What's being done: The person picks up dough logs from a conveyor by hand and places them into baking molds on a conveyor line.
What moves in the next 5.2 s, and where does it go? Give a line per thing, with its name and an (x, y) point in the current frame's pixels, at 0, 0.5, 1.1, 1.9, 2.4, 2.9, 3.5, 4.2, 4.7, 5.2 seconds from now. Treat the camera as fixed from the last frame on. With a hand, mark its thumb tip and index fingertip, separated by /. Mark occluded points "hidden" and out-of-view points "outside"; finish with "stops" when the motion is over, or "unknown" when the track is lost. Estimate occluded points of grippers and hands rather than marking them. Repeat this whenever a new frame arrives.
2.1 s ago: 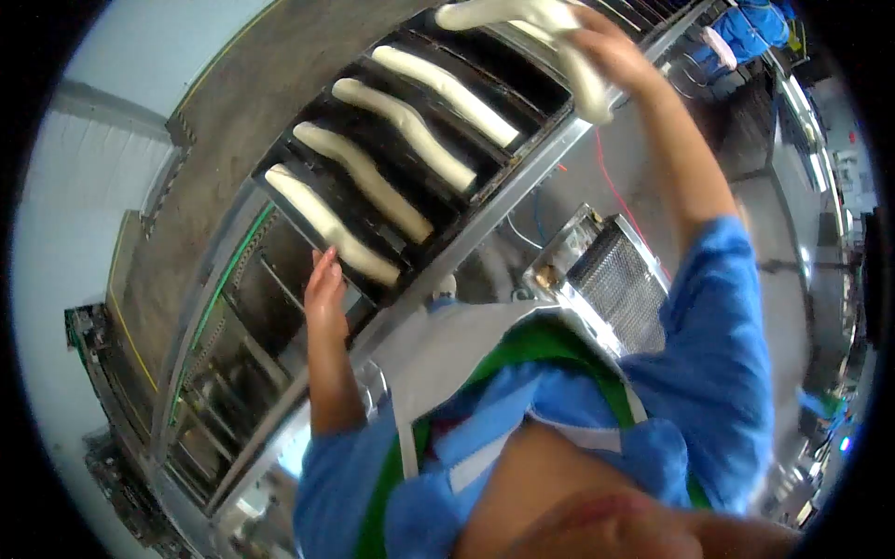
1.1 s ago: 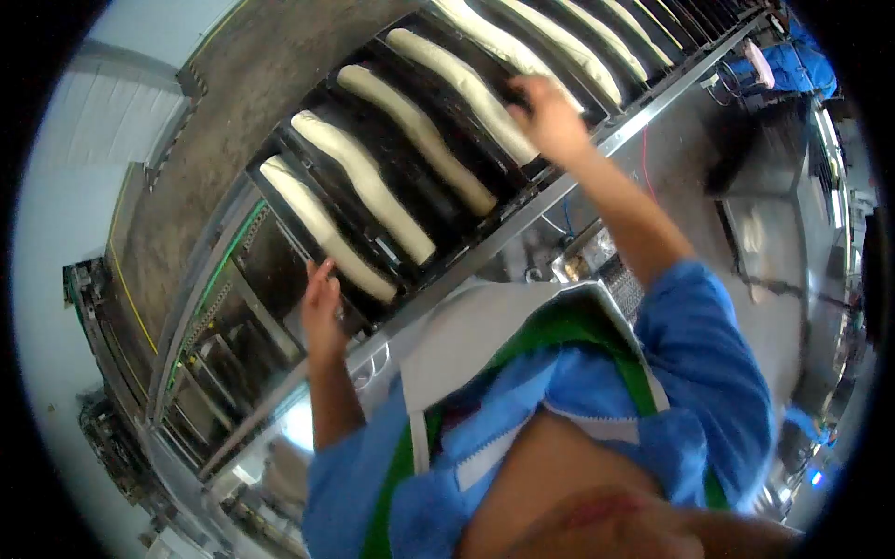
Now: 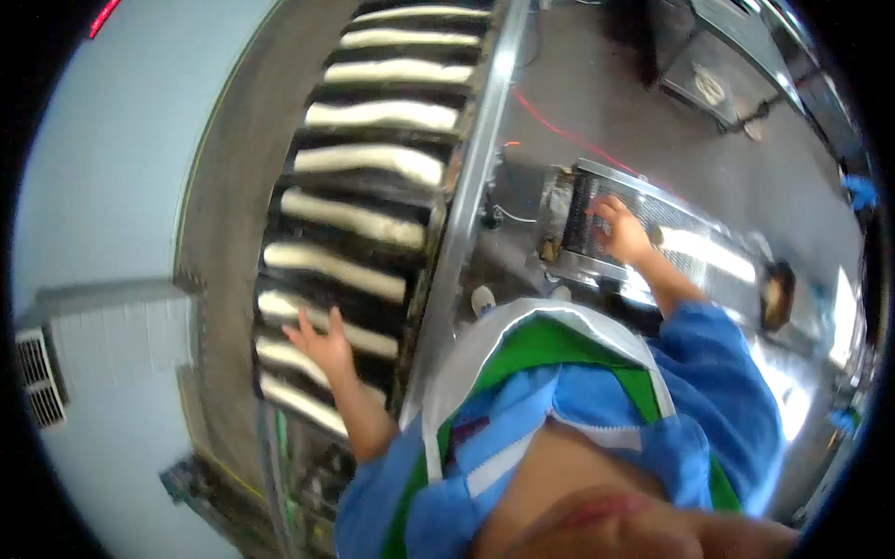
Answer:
pale dough log: (706, 252) (706, 252) (647, 155) outside stops
pale dough log: hidden (773, 244) (773, 244) (773, 244) (773, 244) (704, 84) outside outside stops
pale dough log: hidden hidden hidden hidden hidden hidden hidden hidden (725, 48) (705, 53)
left hand: (337, 313)/(303, 307) (424, 163)/(390, 134) (403, 224)/(357, 206) (342, 185)/(305, 188) (411, 36)/(379, 28) outside outside outside outside outside
right hand: (598, 228)/(592, 211) (714, 238)/(725, 217) (692, 170)/(692, 158) outside (703, 89)/(700, 71) (731, 95)/(729, 89) outside outside (731, 51)/(733, 41) (724, 55)/(723, 52)

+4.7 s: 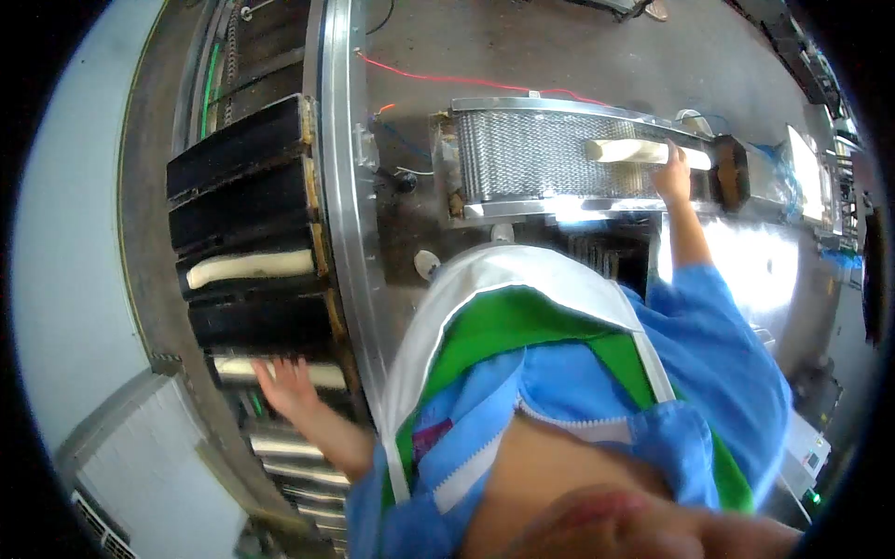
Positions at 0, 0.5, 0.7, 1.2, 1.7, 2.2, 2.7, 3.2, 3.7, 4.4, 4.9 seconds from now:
pale dough log: (649, 152) (611, 148) (623, 135) (420, 72) (275, 253) stops
pale dough log: hidden hidden hidden hidden hidden (651, 162) (627, 159) (608, 129) (311, 46) (274, 135) (274, 135)
left hand: (250, 359)/(261, 354) (269, 308)/(264, 306) (312, 300)/(293, 301) (337, 264)/(308, 263) (286, 297)/(270, 291) (292, 277)/(278, 276) unknown
right hand: (658, 161)/(665, 132) (646, 146)/(643, 133) (653, 137)/(645, 129) (442, 78)/(395, 78) (401, 170)/(392, 149) (647, 179)/(652, 158) (654, 166)/(653, 149) (627, 133)/(617, 126) (275, 47)/(276, 50) (642, 152)/(647, 133) (674, 169)/(673, 154)

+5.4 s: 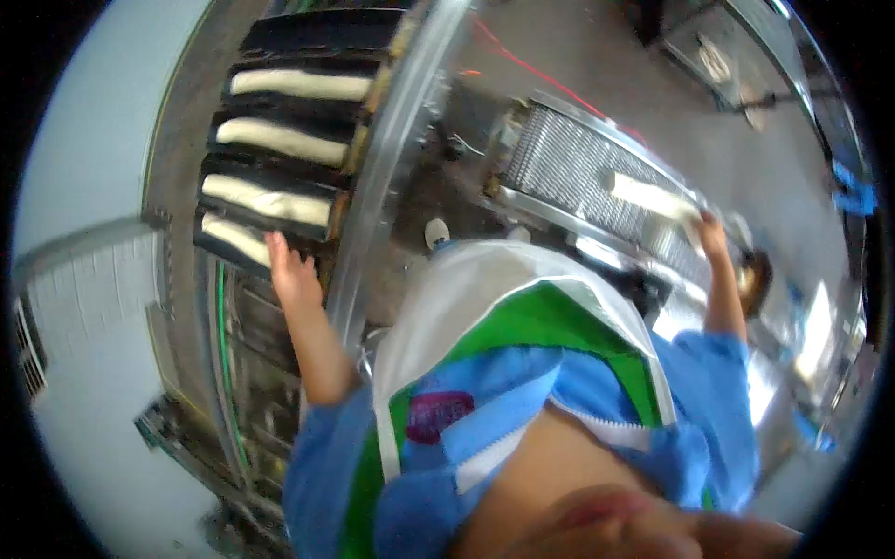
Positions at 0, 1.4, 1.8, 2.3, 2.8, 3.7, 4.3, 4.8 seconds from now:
pale dough log: (668, 204) (303, 83) (303, 83) (303, 83) (303, 83) (303, 83) (303, 83) hidden
pale dough log: hidden (703, 205) (703, 205) (703, 205) (698, 197) hidden (315, 22) (315, 22)
pale dough log: hidden hidden hidden hidden (768, 275) (768, 275) (768, 275) (800, 210)
left hand: (276, 238)/(273, 238) (309, 144)/(287, 135) (418, 42)/(406, 27) (429, 119)/(418, 90) (426, 163)/(398, 126) unknown
right hand: (692, 218)/(692, 210) (615, 145)/(628, 137) (668, 211)/(683, 211) (667, 227)/(680, 223) (702, 207)/(708, 189) unknown

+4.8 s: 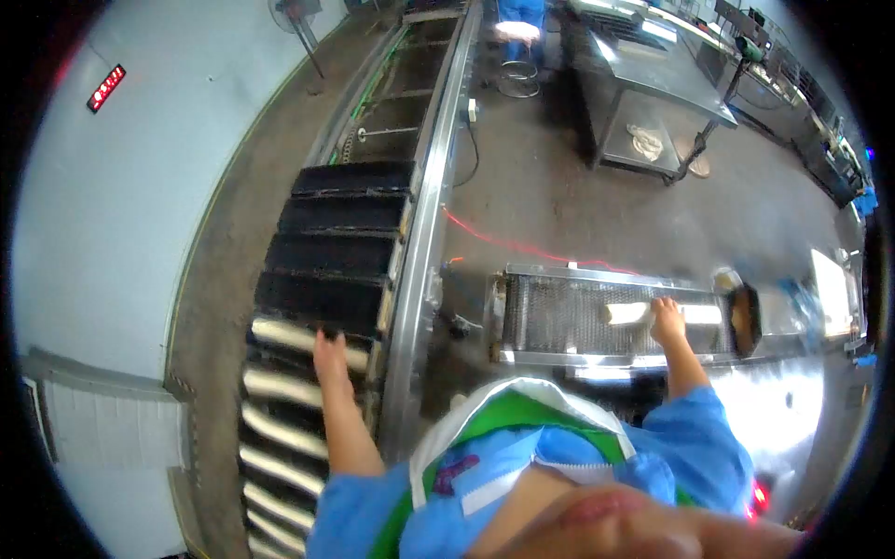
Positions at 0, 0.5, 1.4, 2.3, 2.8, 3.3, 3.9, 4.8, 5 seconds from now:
pale dough log: (663, 313) (617, 290) (344, 235) stops
pale dough log: hidden hidden hidden (658, 258) (588, 235) (297, 260) (335, 313) stops
pale dough log: hidden hidden hidden hidden hidden hidden (630, 284) (622, 273) (614, 276)
left hand: (342, 336)/(325, 329) (301, 385)/(289, 384) (316, 396)/(308, 395) (332, 284)/(326, 292) (331, 305)/(322, 312) (327, 332)/(316, 337) (331, 322)/(327, 322) (340, 330)/(337, 332) (346, 328)/(339, 335)
right hand: (661, 323)/(656, 305) (631, 293)/(632, 288) (349, 274)/(350, 262) (650, 263)/(648, 239) (583, 227)/(587, 228) (284, 266)/(284, 264) (540, 251)/(545, 242) (650, 275)/(654, 260) (648, 279)/(653, 270)

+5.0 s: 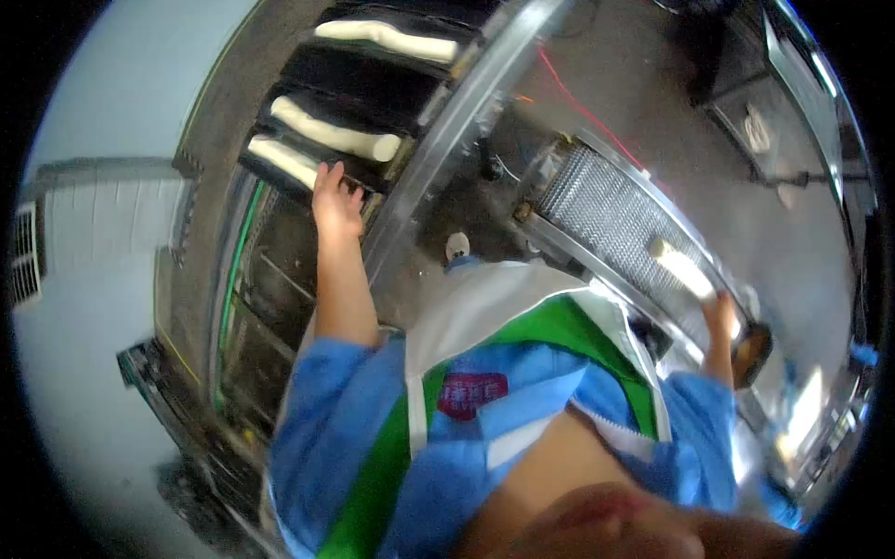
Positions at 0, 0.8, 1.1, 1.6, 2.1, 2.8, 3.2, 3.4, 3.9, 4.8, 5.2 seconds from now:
pale dough log: (333, 134) (333, 134) (333, 134) (319, 149) (266, 188) stops
pale dough log: (692, 277) outside (290, 151) stops
pale dough log: hidden hidden hidden hidden (730, 343) (709, 266) (557, 61) (375, 23) (352, 69) stops
pale dough log: hidden hidden hidden hidden hidden hidden hidden hidden hidden (733, 176) (732, 137)
left hand: (335, 168)/(322, 170) (310, 223)/(317, 204) (315, 218)/(321, 202) (315, 206)/(320, 185) (282, 234)/(294, 212) (287, 224)/(257, 222) (365, 115)/(344, 107) (358, 137)/(332, 124) (348, 144)/(330, 125) (374, 100)/(343, 95) (387, 128)/(374, 132)
right hand: (710, 300)/(718, 294) outside (355, 181)/(347, 154) (368, 193)/(354, 175) (705, 316)/(722, 292) (725, 280)/(727, 275) (566, 50)/(551, 31) (363, 19)/(369, 10) (448, 80)/(427, 63) (734, 193)/(737, 183) (737, 156)/(742, 155)

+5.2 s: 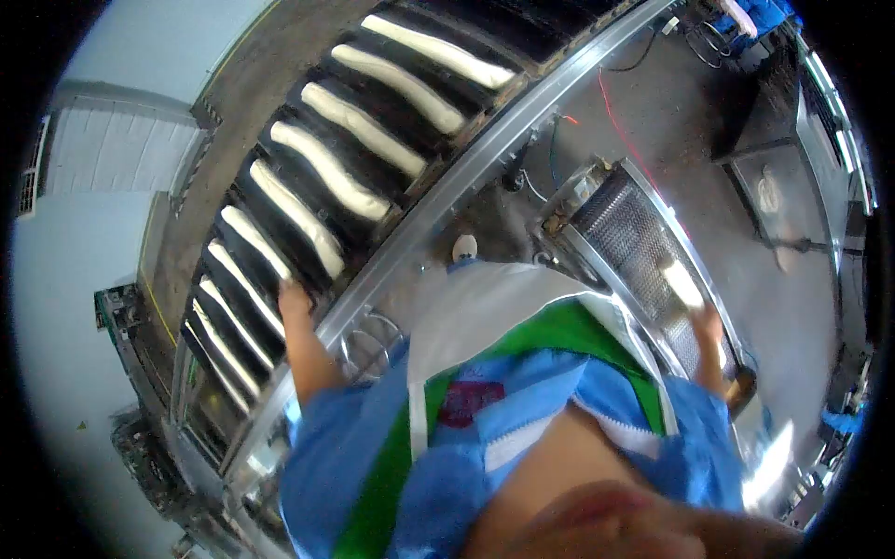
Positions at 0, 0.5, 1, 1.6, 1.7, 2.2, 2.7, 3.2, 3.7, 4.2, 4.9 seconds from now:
pale dough log: (692, 299) (647, 126) (399, 74) stops
pale dough log: hidden hidden hidden (709, 290) (709, 290) (701, 250) (632, 82) (446, 37) (485, 10) stops
left hand: (305, 287)/(298, 282) (264, 276)/(255, 276) (320, 172)/(304, 162) (414, 86)/(394, 82) (413, 85)/(388, 89) (410, 85)/(393, 96) (393, 116)/(374, 127) (396, 134)/(378, 135) (380, 135)/(363, 136) (368, 91)/(355, 99) (402, 82)/(384, 85)
right hand: (695, 311)/(705, 306) (669, 126)/(655, 112) (442, 71)/(447, 51) (690, 259)/(699, 242) (692, 275)/(701, 259) (700, 251)/(706, 248) (649, 91)/(639, 87) (471, 65)/(468, 48) (487, 87)/(485, 74) (662, 254)/(676, 242) (676, 265)/(687, 261)

